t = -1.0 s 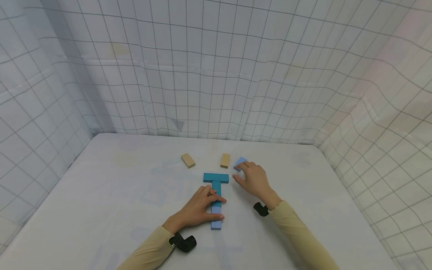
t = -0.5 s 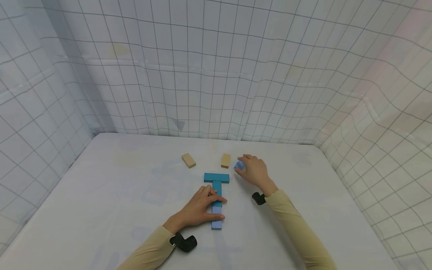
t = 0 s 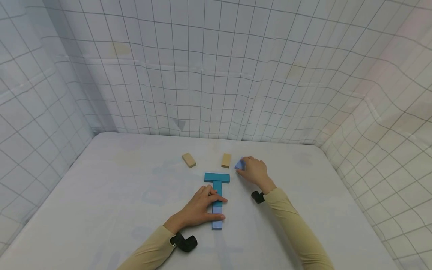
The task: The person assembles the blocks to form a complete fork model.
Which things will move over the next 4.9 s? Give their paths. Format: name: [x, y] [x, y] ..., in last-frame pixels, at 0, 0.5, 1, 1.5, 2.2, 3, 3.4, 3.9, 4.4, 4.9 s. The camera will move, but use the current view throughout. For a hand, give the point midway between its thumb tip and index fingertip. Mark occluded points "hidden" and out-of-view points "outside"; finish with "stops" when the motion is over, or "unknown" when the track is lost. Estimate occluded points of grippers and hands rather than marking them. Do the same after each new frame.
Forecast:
light blue block: [241, 164] [241, 164] [240, 164] [240, 164] [234, 166] [232, 167] stops
right hand: [233, 166] [233, 166] [233, 168] [234, 168] [228, 170] [226, 171] stops

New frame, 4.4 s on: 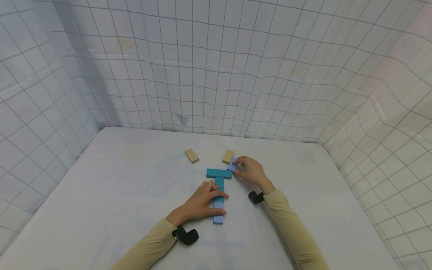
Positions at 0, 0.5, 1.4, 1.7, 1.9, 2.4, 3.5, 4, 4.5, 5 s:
tan wooden block: [228, 157] [228, 157] [228, 157] [228, 157] [228, 157] [228, 157] [224, 158] [222, 161] stops
right hand: [227, 169] [227, 168] [227, 169] [228, 169] [227, 167] [225, 158] [217, 160] [216, 162] stops

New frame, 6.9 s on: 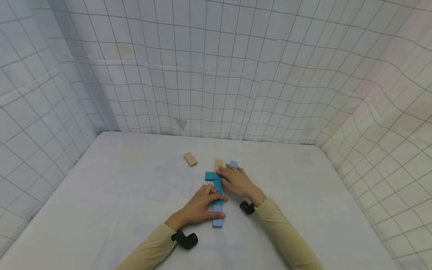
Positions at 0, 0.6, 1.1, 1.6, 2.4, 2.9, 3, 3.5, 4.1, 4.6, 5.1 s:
tan wooden block: [190, 159] [190, 159] [190, 159] [190, 159] [190, 159] [190, 159] [190, 159] [191, 160] [198, 162] [202, 163] [205, 164]
left hand: [220, 208] [220, 208] [220, 208] [220, 207] [219, 211] [204, 180] [199, 174] [186, 165] [192, 168] [196, 170] [198, 171]

